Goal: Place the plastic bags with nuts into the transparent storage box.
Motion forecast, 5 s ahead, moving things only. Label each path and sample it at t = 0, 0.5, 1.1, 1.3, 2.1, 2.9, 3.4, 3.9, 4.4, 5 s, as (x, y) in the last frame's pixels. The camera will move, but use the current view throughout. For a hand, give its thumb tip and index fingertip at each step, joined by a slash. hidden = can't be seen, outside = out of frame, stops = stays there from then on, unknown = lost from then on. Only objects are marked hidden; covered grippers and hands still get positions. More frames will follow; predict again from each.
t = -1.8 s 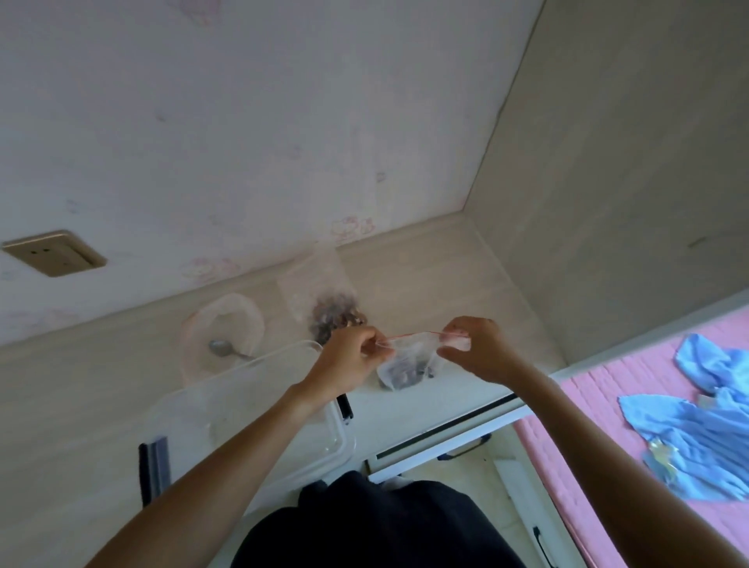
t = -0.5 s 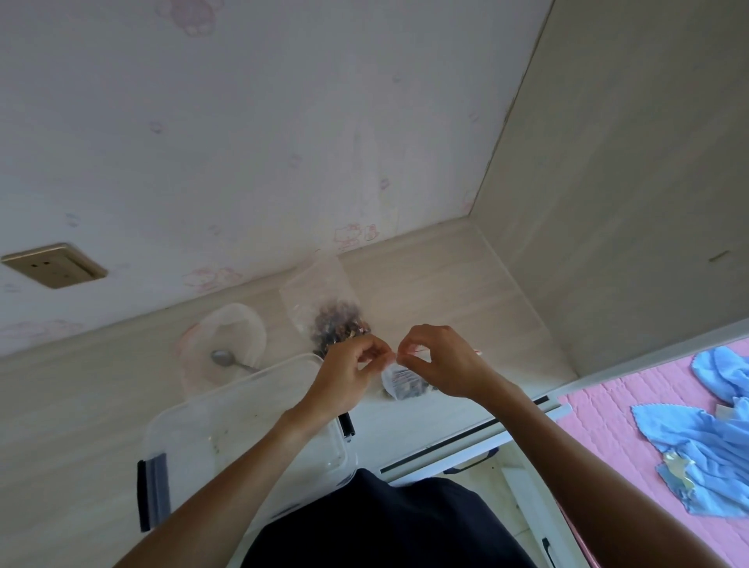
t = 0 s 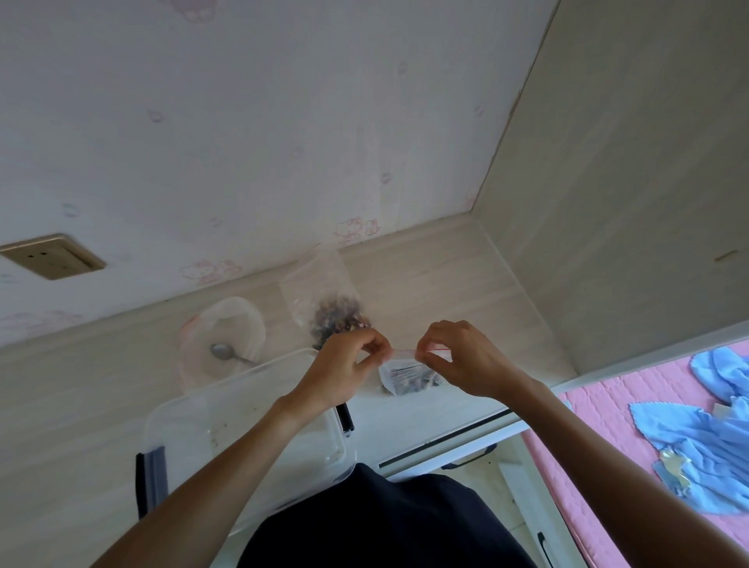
clear zip bag of nuts: (329, 307) (329, 307) (329, 307) (329, 307) (377, 293) (404, 320) (399, 326) (394, 327) (398, 325) (409, 329)
left hand: (390, 352)/(390, 354) (374, 355)/(372, 357) (300, 302)/(291, 299) (302, 304)/(289, 317) (351, 284)/(354, 290) (379, 304)/(381, 301) (379, 308)/(377, 304) (379, 307)/(378, 307) (371, 306)/(371, 306) (373, 315)/(371, 315)
right hand: (418, 348)/(420, 351) (450, 355)/(450, 354) (382, 275)/(382, 277) (348, 276)/(362, 265) (406, 286)/(417, 290) (426, 301)/(428, 299) (392, 303)/(392, 303) (383, 301)/(385, 302) (406, 301)/(409, 302) (449, 316)/(459, 318)

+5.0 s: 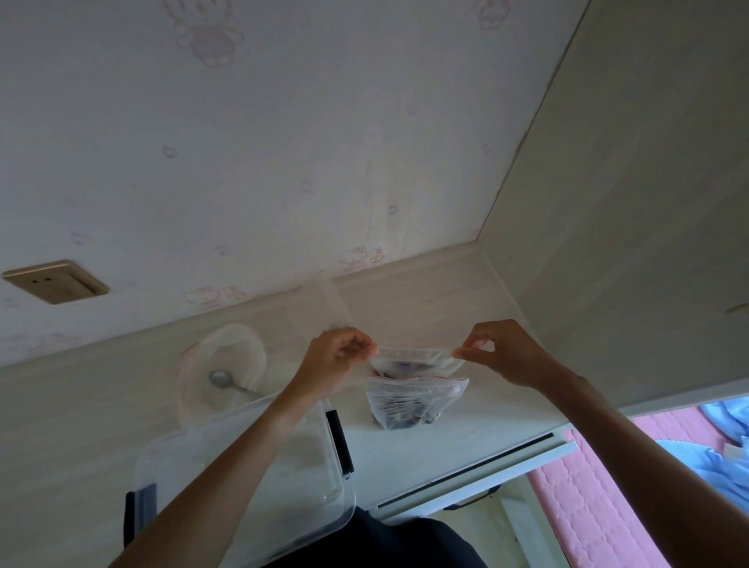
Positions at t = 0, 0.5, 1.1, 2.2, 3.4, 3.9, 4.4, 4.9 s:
clear zip bag of nuts: hidden (327, 328) (327, 328) (406, 319) (401, 321) (400, 319) (404, 320) (410, 335)
left hand: (376, 350)/(374, 350) (318, 323)/(312, 331) (307, 318)/(309, 325) (392, 309)/(392, 308) (378, 304)/(383, 302) (373, 305)/(375, 307) (370, 308)/(370, 311) (377, 335)/(379, 325)
right hand: (454, 354)/(464, 355) (407, 285)/(409, 294) (327, 304)/(347, 293) (420, 305)/(421, 301) (380, 295)/(385, 300) (418, 298)/(421, 303) (440, 306)/(440, 310) (455, 326)/(447, 328)

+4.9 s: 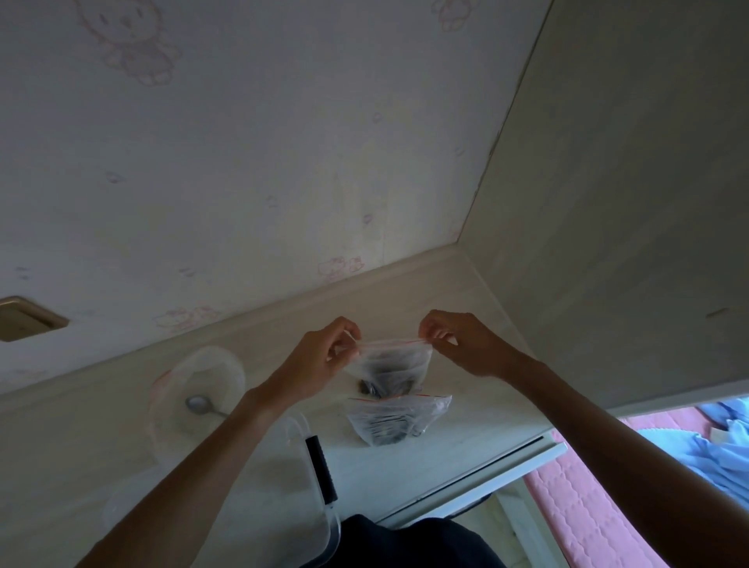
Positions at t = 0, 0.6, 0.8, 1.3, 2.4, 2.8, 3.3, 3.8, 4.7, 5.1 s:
clear zip bag of nuts: (396, 419) (392, 419) (389, 415) (389, 391) (221, 542) (229, 539) (221, 532) (241, 517) outside outside
clear zip bag of nuts: (391, 350) (389, 372) hidden hidden hidden hidden hidden hidden hidden hidden
transparent storage box with black latches: (228, 501) (228, 501) (228, 501) (228, 501) (228, 501) (228, 501) (228, 501) (263, 501) outside outside
left hand: (357, 352)/(357, 343) (377, 427)/(370, 384) (370, 400)/(368, 388) (350, 359)/(353, 350) (162, 517)/(172, 516) (175, 505)/(176, 504) (81, 536)/(109, 544) (130, 489)/(156, 513) outside outside
right hand: (436, 338)/(428, 341) (420, 419)/(419, 377) (419, 392)/(423, 382) (420, 355)/(423, 361) (253, 466)/(259, 485) (259, 473)/(261, 464) (312, 450)/(337, 418) (365, 460)/(360, 472) outside outside

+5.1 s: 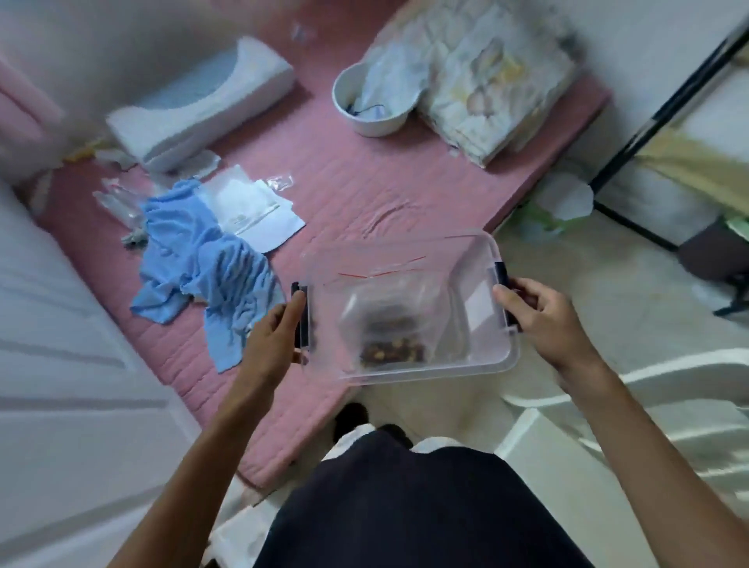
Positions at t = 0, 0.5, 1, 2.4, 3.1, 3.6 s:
clear zip bag of nuts: (389, 322) (499, 282) (631, 199) outside outside outside
transparent storage box with black latches: (404, 309) (527, 278) (666, 190) outside outside outside
left hand: (298, 292)/(312, 317) (456, 206)/(447, 238) (601, 118)/(576, 159) outside outside outside
right hand: (496, 288)/(491, 288) (627, 311)/(608, 314) outside/(746, 242) outside outside outside

